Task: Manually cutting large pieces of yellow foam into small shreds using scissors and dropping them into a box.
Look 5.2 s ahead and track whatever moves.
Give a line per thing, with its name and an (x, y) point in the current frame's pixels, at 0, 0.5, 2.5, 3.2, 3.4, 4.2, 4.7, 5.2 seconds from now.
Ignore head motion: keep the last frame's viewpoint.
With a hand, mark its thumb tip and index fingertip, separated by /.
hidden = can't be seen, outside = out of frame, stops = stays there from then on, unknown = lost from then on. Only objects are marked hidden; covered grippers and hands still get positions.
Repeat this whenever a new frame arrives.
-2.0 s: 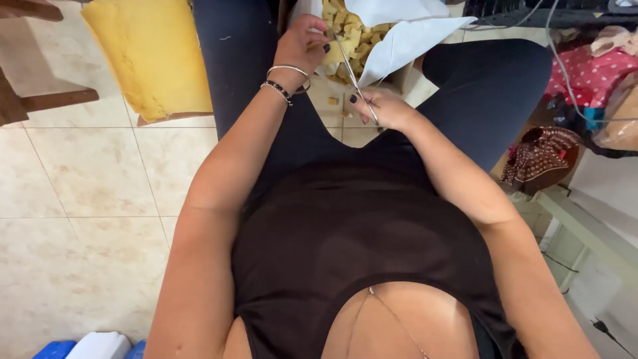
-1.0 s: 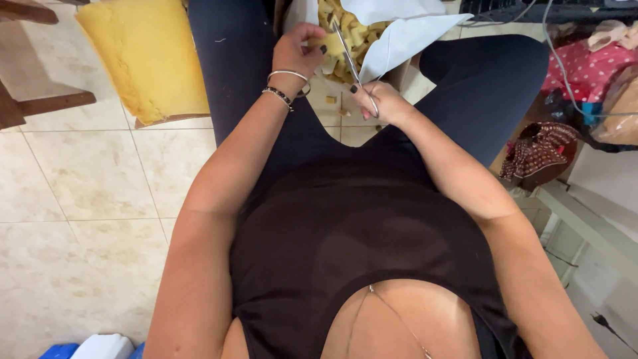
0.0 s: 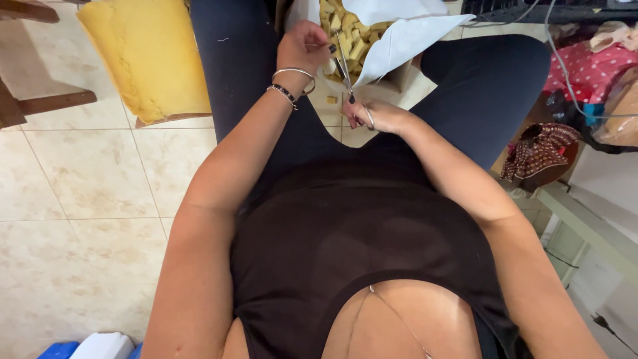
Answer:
metal scissors: (347, 78) (348, 75) (396, 57) (359, 67) (345, 73) (229, 95) (226, 96) (234, 86)
large yellow foam sheet: (150, 60) (150, 60) (150, 60) (185, 57) (193, 57) (150, 116) (135, 116) (144, 103)
left hand: (325, 50)/(325, 42) (328, 53)/(329, 47) (283, 31)/outside unknown
right hand: (344, 101)/(358, 126) (345, 94)/(360, 118) (381, 74)/(371, 95) (347, 93)/(349, 100) (334, 105)/(347, 99) (251, 134)/(260, 90) (245, 127)/(254, 97) (251, 109)/(271, 84)

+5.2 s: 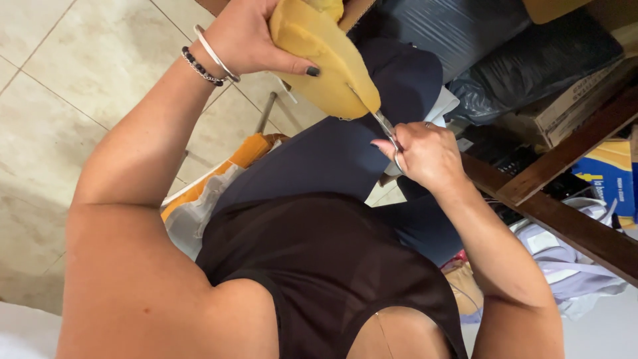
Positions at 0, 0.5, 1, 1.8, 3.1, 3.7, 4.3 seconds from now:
metal scissors: (380, 119) (385, 125) (387, 131) (387, 130) (392, 133) (389, 125) (385, 124)
large yellow foam sheet: (324, 62) (338, 81) (339, 83) (345, 92) (355, 100) (364, 103) (368, 106)
left hand: (313, 73)/(313, 20) (325, 90)/(332, 56) (326, 91)/(335, 53) (331, 103)/(335, 71) (345, 109)/(347, 86) (350, 107)/(357, 86) (352, 107)/(356, 83)
right hand: (375, 144)/(410, 149) (371, 153)/(405, 142) (377, 156)/(414, 153) (377, 152)/(416, 150) (376, 150)/(419, 139) (382, 159)/(422, 126) (381, 149)/(419, 140)

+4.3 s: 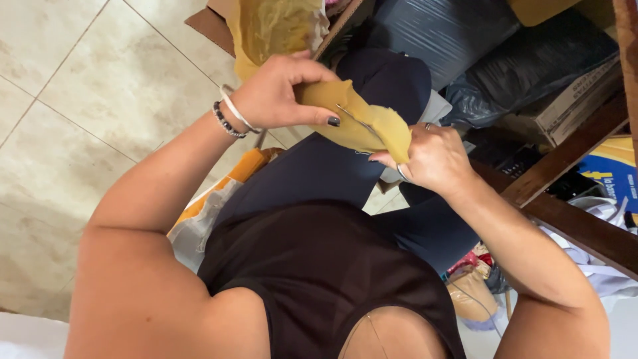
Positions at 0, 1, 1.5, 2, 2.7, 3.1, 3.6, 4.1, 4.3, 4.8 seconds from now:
metal scissors: (375, 134) (384, 122) (388, 115) (406, 127) (334, 36) (347, 35) (374, 16) (455, 205) (417, 199) (417, 180)
large yellow foam sheet: (349, 120) (302, 107) (320, 61) (344, 76) stops
yellow foam strip: hidden (384, 139) (380, 133) (373, 70) outside outside outside (390, 141) (419, 167) (400, 167)
left hand: (337, 121)/(340, 97) (350, 125)/(350, 120) (378, 146)/(409, 97) (340, 47)/(367, 37) (295, 32)/(280, 35) outside outside (372, 161)/(405, 130) (403, 174)/(436, 147) (394, 174)/(407, 147)
right hand: (373, 158)/(410, 148) (384, 148)/(404, 138) (380, 134)/(413, 121) (396, 167)/(427, 165) (308, 78)/(323, 49) (315, 51)/(325, 44) (358, 47)/(385, 40) (445, 215)/(422, 205) (412, 204)/(392, 208) (407, 185)/(392, 200)

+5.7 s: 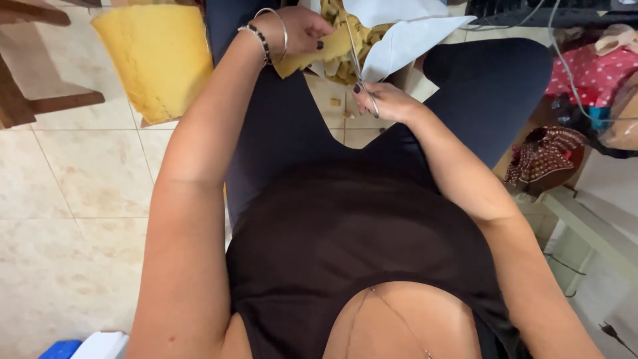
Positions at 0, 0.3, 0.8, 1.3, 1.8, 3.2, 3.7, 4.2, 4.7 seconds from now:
yellow foam strip: (319, 48) (322, 51) (323, 50) (319, 57) (329, 45) (332, 56) (329, 43) (333, 51) (331, 45)
left hand: (313, 40)/(309, 37) (314, 42)/(336, 43) (316, 35)/(327, 37) (317, 38)/(331, 43) (311, 33)/(323, 31) (334, 62)/(332, 44) (300, 51)/(322, 28) (302, 59)/(325, 42) (310, 62)/(322, 35)

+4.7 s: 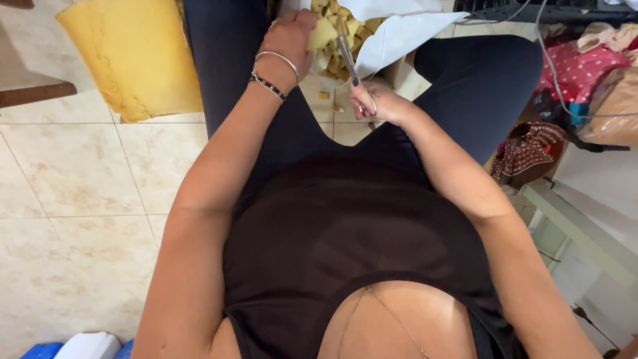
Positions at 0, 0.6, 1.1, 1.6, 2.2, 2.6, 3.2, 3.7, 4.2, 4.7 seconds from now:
left hand: (299, 53)/(312, 25) (320, 60)/(317, 31) (299, 48)/(323, 26) (316, 50)/(313, 18) (315, 58)/(311, 28) (289, 41)/(313, 22) (311, 46)/(309, 23) (328, 59)/(319, 41) (297, 41)/(316, 24) (312, 48)/(319, 27)
right hand: (352, 78)/(366, 109) (343, 81)/(359, 110) (342, 88)/(353, 116) (351, 77)/(361, 107) (341, 82)/(359, 112) (343, 86)/(350, 117) (345, 83)/(363, 108) (340, 81)/(353, 112) (349, 80)/(352, 112) (342, 82)/(358, 111)

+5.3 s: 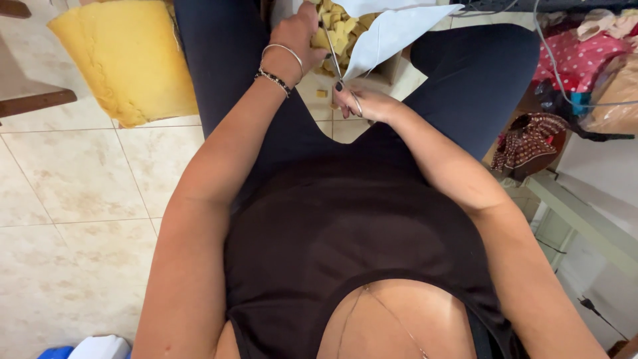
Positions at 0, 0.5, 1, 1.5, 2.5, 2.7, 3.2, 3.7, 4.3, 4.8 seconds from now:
metal scissors: (336, 66) (338, 61) (336, 68) (336, 68) (394, 8) (394, 9) outside outside (301, 66) (239, 93)
large yellow foam sheet: (128, 62) (128, 62) (128, 62) (128, 62) (128, 62) (128, 62) (128, 62) (128, 62) (156, 55) (149, 101)
yellow foam strip: (320, 39) (316, 35) (314, 20) hidden hidden hidden hidden hidden hidden hidden
white bag of foam shreds: (358, 26) (358, 26) (358, 26) (358, 26) (339, 7) (339, 14) (344, 14) (341, 8) (304, 21) (304, 21)
left hand: (325, 53)/(311, 29) (316, 47)/(312, 24) (303, 39)/(307, 8) (300, 43)/outside (349, 55)/(373, 43) (345, 67)/(370, 52) (322, 58)/(325, 31) (288, 88)/(299, 71) (107, 12)/outside (110, 125)/(81, 108)
right hand: (335, 82)/(345, 113) (336, 82)/(351, 106) (334, 91)/(339, 110) (332, 84)/(350, 107) (400, 19)/(406, 20) (402, 24)/(409, 26) (408, 13)/(416, 16) (408, 11)/outside (304, 98)/(308, 82) (261, 129)/(268, 89)

